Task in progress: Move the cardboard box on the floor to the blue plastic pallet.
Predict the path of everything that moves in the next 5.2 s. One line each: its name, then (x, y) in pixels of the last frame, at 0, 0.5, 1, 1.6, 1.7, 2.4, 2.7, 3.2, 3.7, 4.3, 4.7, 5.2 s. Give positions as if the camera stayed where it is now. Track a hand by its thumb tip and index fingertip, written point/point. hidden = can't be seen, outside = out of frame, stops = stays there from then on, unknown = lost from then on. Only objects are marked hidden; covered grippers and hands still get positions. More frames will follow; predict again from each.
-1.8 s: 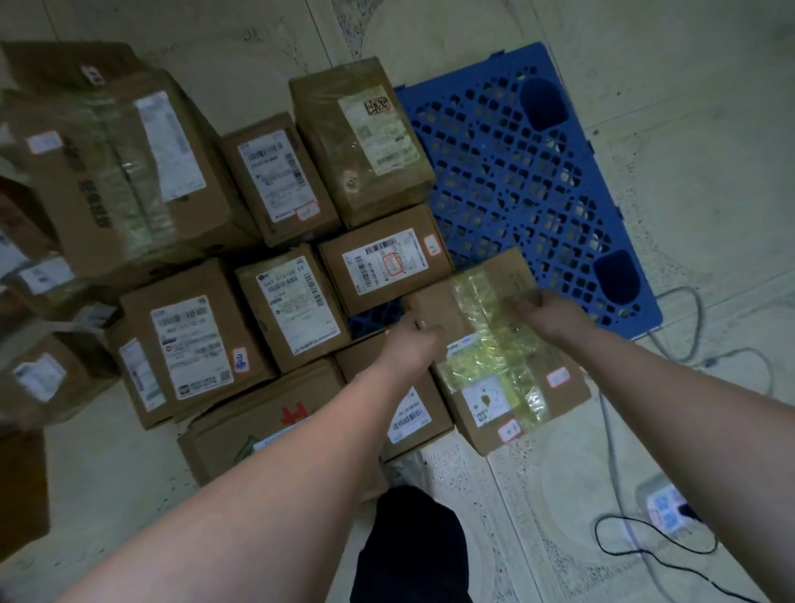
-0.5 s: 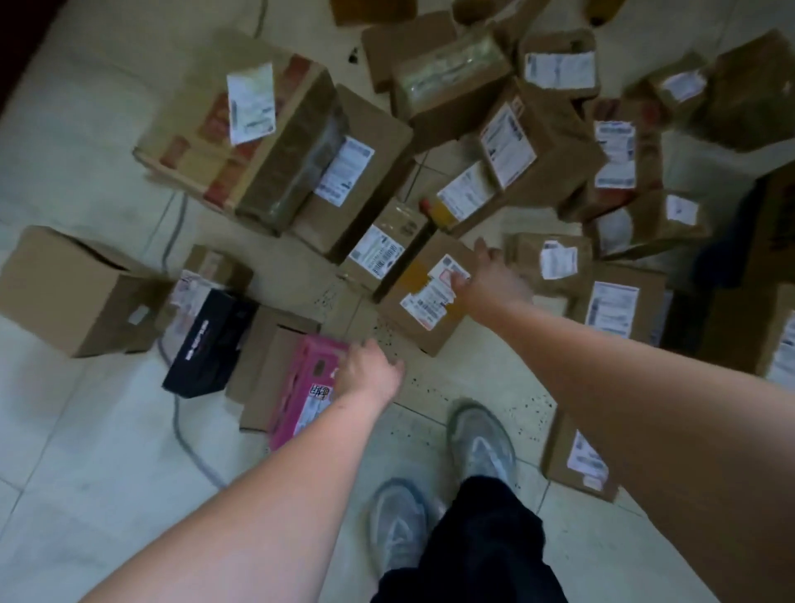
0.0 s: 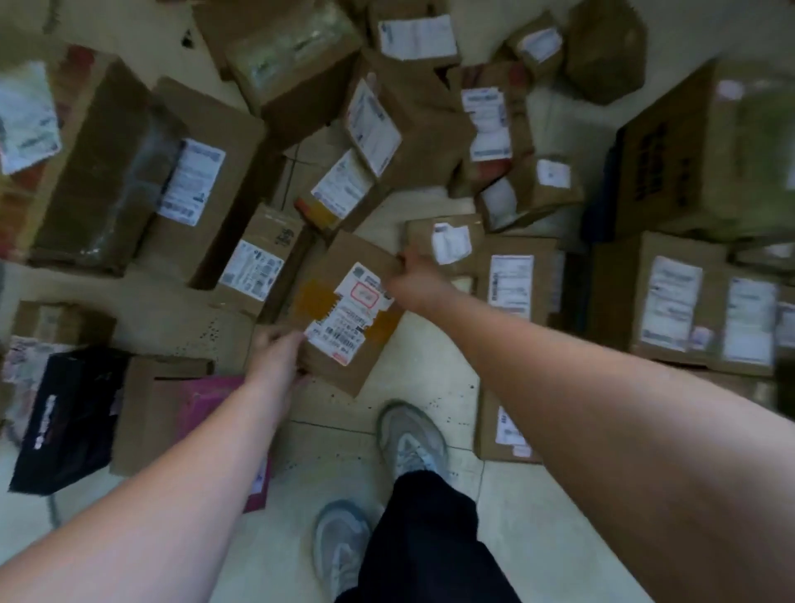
cardboard box with orange tape: (347, 312) outside outside outside outside outside outside outside stops
pink box: (217, 416) (217, 416) (217, 416) (217, 416) (217, 416) (217, 416) (217, 416) (217, 416) (217, 416) (217, 416) (209, 461) (212, 402)
left hand: (304, 332)/(292, 327) outside outside outside outside outside outside outside outside/(794, 330) (227, 563)/(195, 544) (168, 529)/(174, 537) (113, 462)/(91, 452)
right hand: (383, 274)/(394, 263) outside outside outside outside outside outside outside outside (195, 319)/(254, 266) (189, 444)/(186, 394) (225, 355)/(237, 350)

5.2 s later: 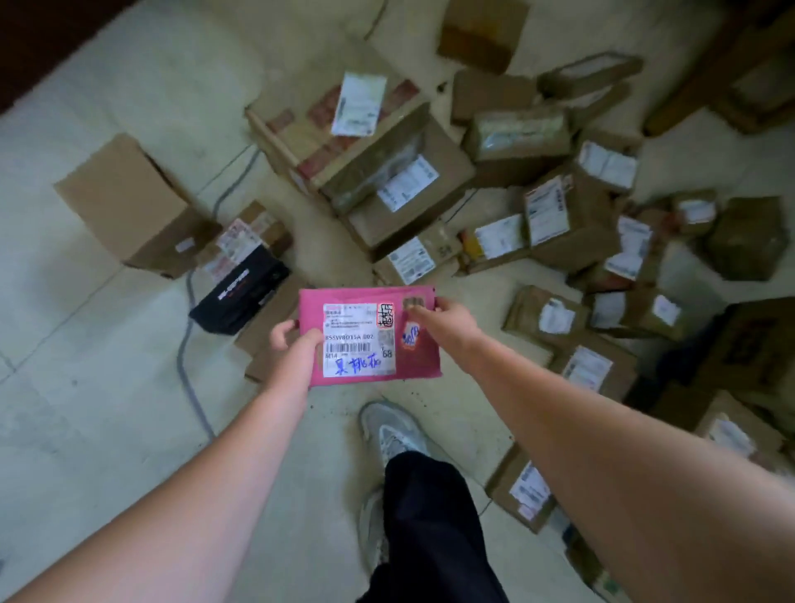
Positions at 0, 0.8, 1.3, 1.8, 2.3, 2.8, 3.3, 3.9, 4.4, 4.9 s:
pink box: (369, 334) outside outside outside outside outside stops
large cardboard box with red tape: (342, 121) (342, 121) (342, 121) (342, 121) (342, 121) (342, 121) (342, 121) (342, 121) (329, 121) (379, 125)
left hand: (321, 335)/(306, 322) outside outside outside outside outside outside (475, 336)/(433, 336) (332, 164)/(304, 180) (345, 134)/(327, 142)
right hand: (408, 310)/(411, 311) outside outside outside outside outside outside (544, 253)/(560, 234) (390, 111)/(402, 77) (452, 75)/(457, 83)

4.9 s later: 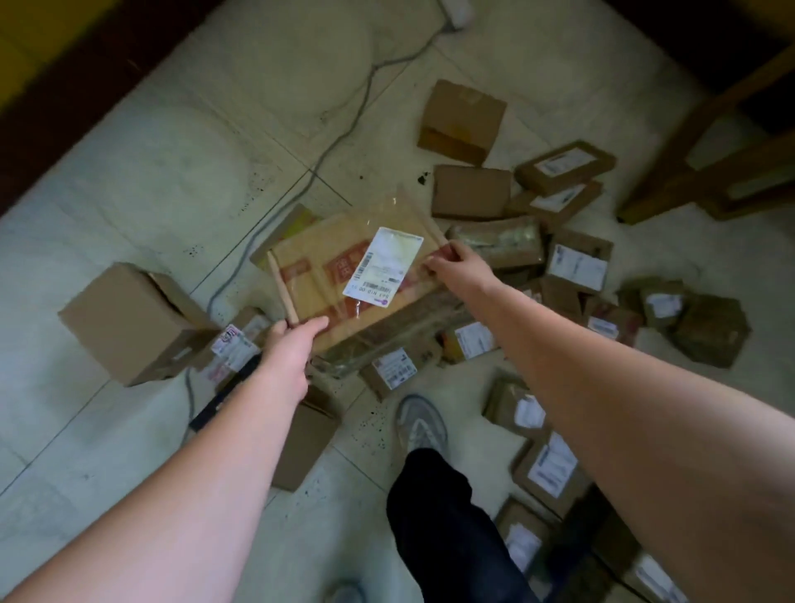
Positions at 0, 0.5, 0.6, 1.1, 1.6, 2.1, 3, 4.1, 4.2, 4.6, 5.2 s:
large cardboard box with red tape: (363, 280) hidden hidden hidden hidden outside outside hidden hidden hidden hidden

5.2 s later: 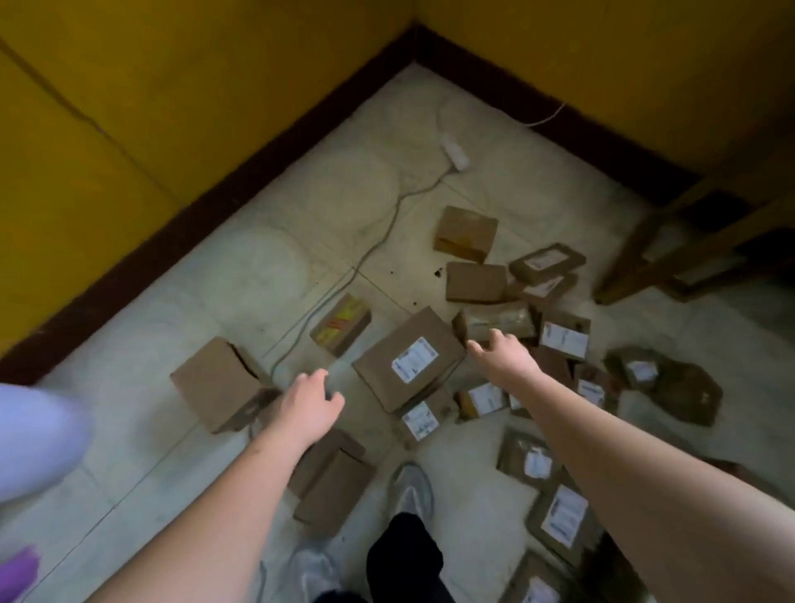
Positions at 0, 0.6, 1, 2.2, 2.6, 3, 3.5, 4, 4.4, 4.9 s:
plain brown box with white label: (410, 359) (411, 357) (454, 308) hidden hidden hidden hidden hidden outside outside
left hand: (338, 393)/(325, 373) (370, 367)/(357, 358) (392, 271)/(367, 276) unknown
right hand: (468, 338)/(491, 330) (452, 354)/(461, 346) (535, 295)/(542, 313) unknown

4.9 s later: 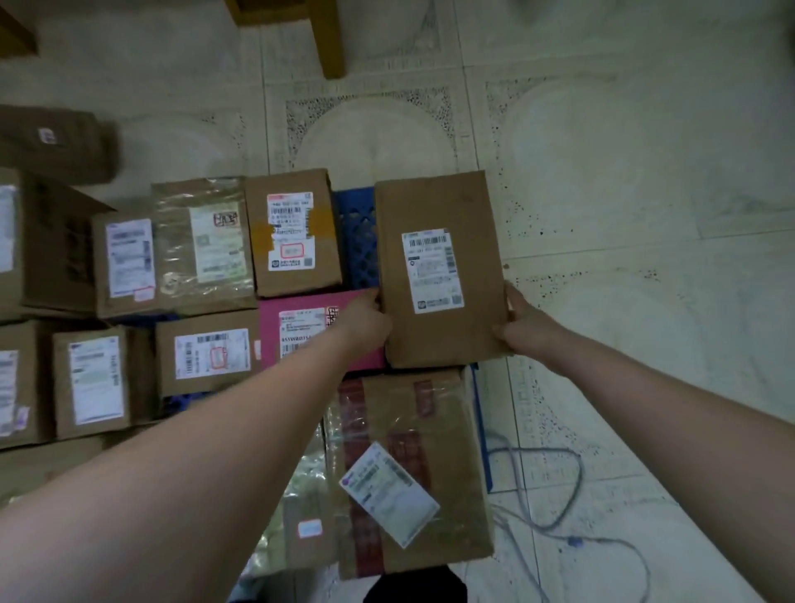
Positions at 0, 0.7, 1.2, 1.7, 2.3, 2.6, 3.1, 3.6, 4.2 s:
left hand: (395, 324)/(398, 302) outside/(9, 138) unknown
right hand: (492, 328)/(499, 280) outside unknown

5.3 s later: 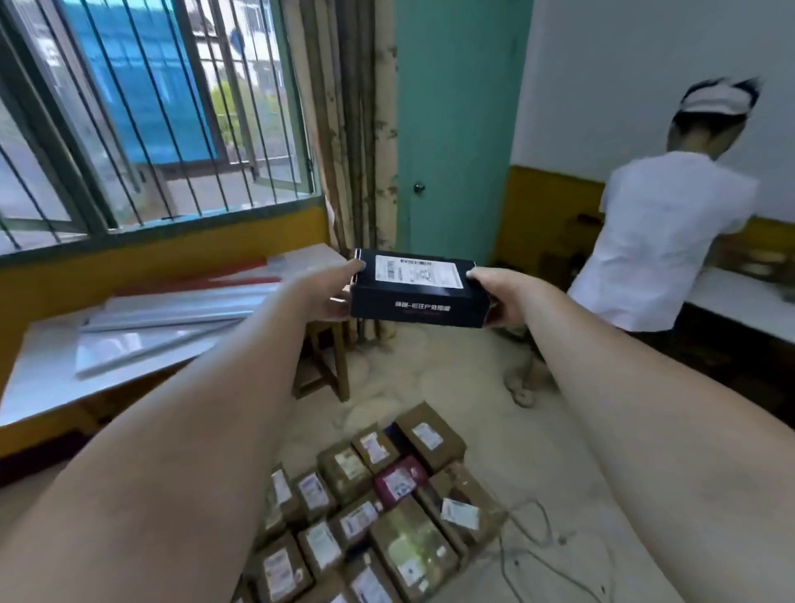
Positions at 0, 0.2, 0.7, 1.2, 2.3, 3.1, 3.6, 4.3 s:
black box with white label: (417, 288) (453, 283) (439, 265) (411, 286) (399, 368) (398, 415) (393, 424) (395, 357)
left hand: (368, 264)/(363, 283) (415, 264)/(408, 278) (409, 257)/(409, 263) (388, 283)/(386, 293) (385, 371)/(380, 373) (392, 414)/(390, 416) (397, 419)/(393, 427) (358, 346)/(347, 355)
right hand: (465, 279)/(461, 290) (487, 277)/(481, 289) (464, 237)/(463, 257) (425, 263)/(424, 276) (411, 357)/(413, 359) (407, 409)/(405, 398) (406, 409)/(401, 403) (358, 326)/(358, 321)

